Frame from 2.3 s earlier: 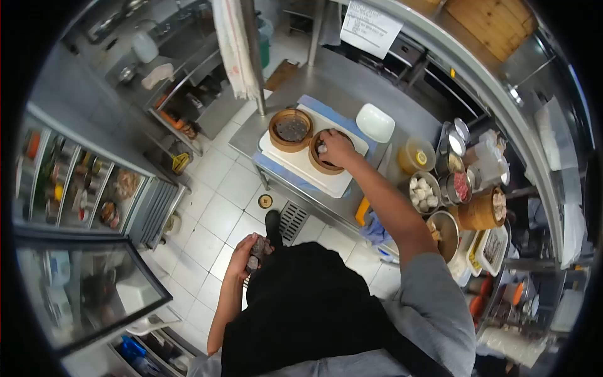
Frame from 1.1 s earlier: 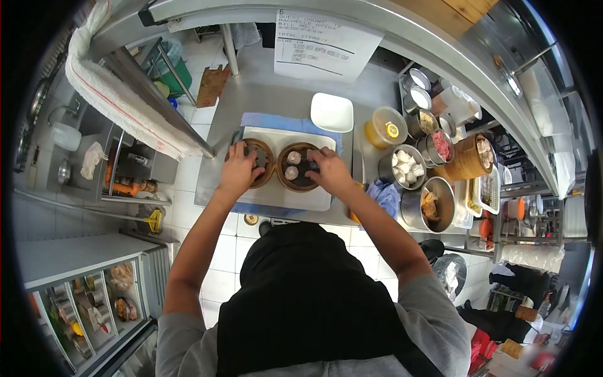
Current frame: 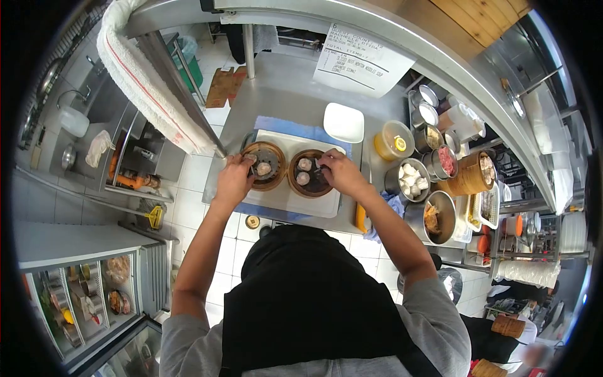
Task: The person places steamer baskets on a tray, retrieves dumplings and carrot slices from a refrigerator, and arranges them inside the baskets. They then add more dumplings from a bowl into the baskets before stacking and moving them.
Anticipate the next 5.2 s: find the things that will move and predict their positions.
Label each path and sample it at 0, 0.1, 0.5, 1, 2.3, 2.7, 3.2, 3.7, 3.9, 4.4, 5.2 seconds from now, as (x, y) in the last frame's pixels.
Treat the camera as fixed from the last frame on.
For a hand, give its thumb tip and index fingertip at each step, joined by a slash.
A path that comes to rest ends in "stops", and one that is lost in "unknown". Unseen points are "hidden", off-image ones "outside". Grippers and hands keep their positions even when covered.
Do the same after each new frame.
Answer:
small bamboo steamer basket: (264, 166) (264, 166) (264, 166) (264, 166) (262, 165) (263, 162) (270, 108) (283, 105) stops
small bamboo steamer basket: (311, 173) (311, 173) (311, 173) (311, 173) (313, 174) (316, 166) (306, 131) (297, 100) (294, 88) stops
handful of dumplings: (309, 171) (310, 171) (310, 172) (304, 173) (311, 174) (313, 166) (304, 129) (295, 96) (292, 84) stops
stack of large bamboo steamers: hidden hidden hidden hidden (504, 251) (504, 251) (504, 251) (504, 251) (504, 251) (478, 291) (365, 210)
stack of large bamboo steamers: hidden hidden hidden (467, 247) (467, 247) (467, 247) (467, 247) (467, 247) (467, 247) (467, 247) (329, 202)
left hand: (252, 175)/(253, 157) (251, 175)/(253, 157) (249, 178)/(251, 163) (251, 170)/(247, 167) (260, 190)/(250, 169) (261, 185)/(255, 174) (283, 117)/(279, 104) (276, 117)/(268, 104) (316, 156)/(316, 138) (449, 310)/(479, 299) (337, 268)/(350, 254)
right hand: (324, 169)/(321, 158) (323, 167)/(320, 157) (318, 162)/(323, 157) (306, 168)/(307, 158) (326, 201)/(334, 179) (328, 189)/(334, 178) (320, 113)/(324, 103) (312, 115)/(320, 99) (359, 197)/(370, 186) (402, 302)/(395, 276) (339, 231)/(321, 213)

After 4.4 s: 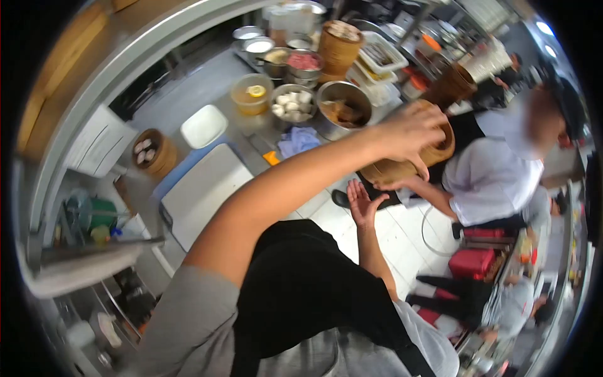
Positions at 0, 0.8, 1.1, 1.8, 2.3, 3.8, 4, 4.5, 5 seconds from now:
stack of large bamboo steamers: (426, 135) (236, 194) (153, 194) (164, 211) (146, 265) hidden hidden hidden hidden
stack of large bamboo steamers: (386, 170) (240, 213) (193, 227) (189, 242) hidden (199, 211) (204, 228) hidden (47, 88)
left hand: (422, 173)/(441, 137) (258, 256)/(244, 244) (166, 237)/(147, 208) (157, 253)/(137, 215) (150, 317)/(133, 259) (174, 222)/(181, 212) (185, 252)/(181, 231) unknown
right hand: (391, 194)/(364, 181) (267, 208)/(245, 208) (221, 199)/(204, 205) (205, 241)/(200, 181) (217, 298)/(207, 220) (220, 233)/(216, 192) (230, 254)/(228, 204) unknown

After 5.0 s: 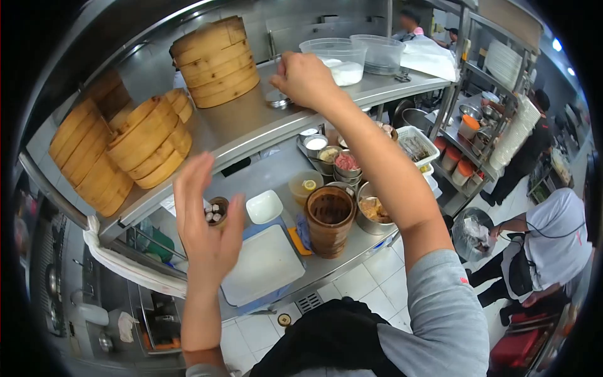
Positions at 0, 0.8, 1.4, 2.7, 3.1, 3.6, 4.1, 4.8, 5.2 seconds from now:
dark bamboo steamer basket: (331, 206) (329, 207) (271, 230) (231, 269) stops
dark bamboo steamer basket: hidden (337, 226) (279, 254) (246, 250) (249, 244) stops
dark bamboo steamer basket: hidden (329, 229) (329, 229) (329, 229) (322, 220) (263, 268) stops
left hand: (226, 187)/(202, 149) (308, 210)/(302, 205) (248, 230)/(255, 225) (223, 266)/(215, 258) (250, 257)/(244, 248) (251, 264)/(243, 247) (248, 274)/(238, 262) (349, 281)/(336, 236) (378, 253)/(375, 218)
right hand: (277, 73)/(290, 67) (357, 232)/(359, 194) (290, 261)/(297, 216) (290, 250)/(288, 234) (325, 242)/(320, 234) (268, 285)/(262, 278) (333, 260)/(328, 253) (389, 22)/(385, 21) (381, 57)/(382, 51)

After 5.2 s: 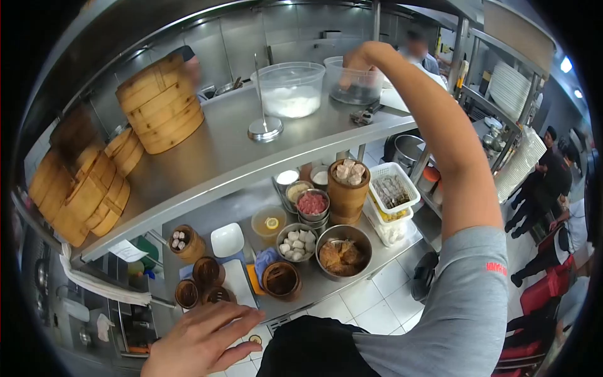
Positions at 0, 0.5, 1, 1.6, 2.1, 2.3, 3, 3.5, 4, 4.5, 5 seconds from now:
perforated metal steamer liner: hidden hidden (219, 330) (216, 302) stops
perforated metal steamer liner: hidden hidden (214, 339) (192, 293) (188, 293) stops
left hand: (259, 348)/(258, 317) (221, 332)/(237, 307) (201, 332)/(205, 323) (188, 289)/(177, 280) (179, 286)/(177, 285) (183, 288)/(178, 285) (183, 292)/(177, 288) (188, 292)/(183, 285) (199, 308)/(196, 301) (233, 285)/(234, 275) (256, 264)/(255, 257)
right hand: (345, 87)/(352, 78) (363, 108)/(351, 89) (230, 317)/(214, 315) (224, 283)/(220, 279) (363, 63)/(364, 62) (359, 69)/(360, 63) (379, 30)/(380, 25) (208, 259)/(207, 250) (215, 270)/(213, 258) (328, 299)/(325, 291) (349, 259)/(342, 252)

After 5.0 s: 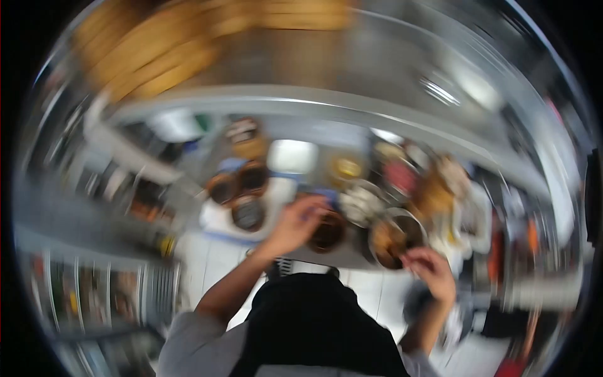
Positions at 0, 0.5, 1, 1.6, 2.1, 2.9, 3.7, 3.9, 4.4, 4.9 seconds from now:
carrot slices: hidden hidden hidden hidden (71, 281) (110, 269) (240, 209) (238, 211) (232, 215) (228, 209)
left hand: (322, 210)/(325, 201) (203, 253)/(204, 244) (125, 314)/(124, 312) (68, 286)/(67, 286) (72, 287)/(70, 283) (110, 269)/(113, 263) (237, 210)/(235, 212) stops
right hand: (412, 265)/(410, 253) (340, 250)/(333, 251) (193, 299)/(195, 296) (131, 298)/(131, 296) (110, 298)/(111, 295) (112, 271)/(111, 265) (250, 205)/(256, 204) (256, 206)/(260, 203) (241, 215)/(242, 212) (235, 208)/(236, 204)

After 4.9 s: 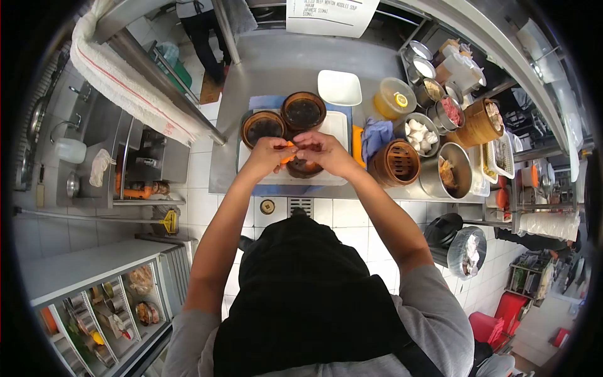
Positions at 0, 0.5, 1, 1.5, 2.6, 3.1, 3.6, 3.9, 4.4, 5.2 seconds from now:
carrot slices: (288, 151) (289, 121) (304, 110) (310, 114) (303, 110) stops
carrot slices: hidden hidden hidden hidden (83, 317) (79, 318) (124, 266) (211, 214) (245, 137) (251, 136)
left hand: (295, 146)/(292, 152) (291, 110)/(294, 109) (303, 104)/(300, 104) (300, 109)/(301, 105) (81, 320)/(81, 320) (78, 316)/(77, 315) (119, 265)/(120, 259) (207, 212)/(213, 206) (245, 134)/(247, 132) (249, 135)/(250, 132)
right hand: (301, 147)/(299, 142) (307, 100)/(307, 98) (312, 105)/(312, 99) (318, 107)/(316, 104) (181, 255)/(175, 252) (180, 264)/(173, 260) (135, 267)/(131, 255) (215, 213)/(217, 207) (263, 120)/(266, 117) (265, 132)/(266, 126)

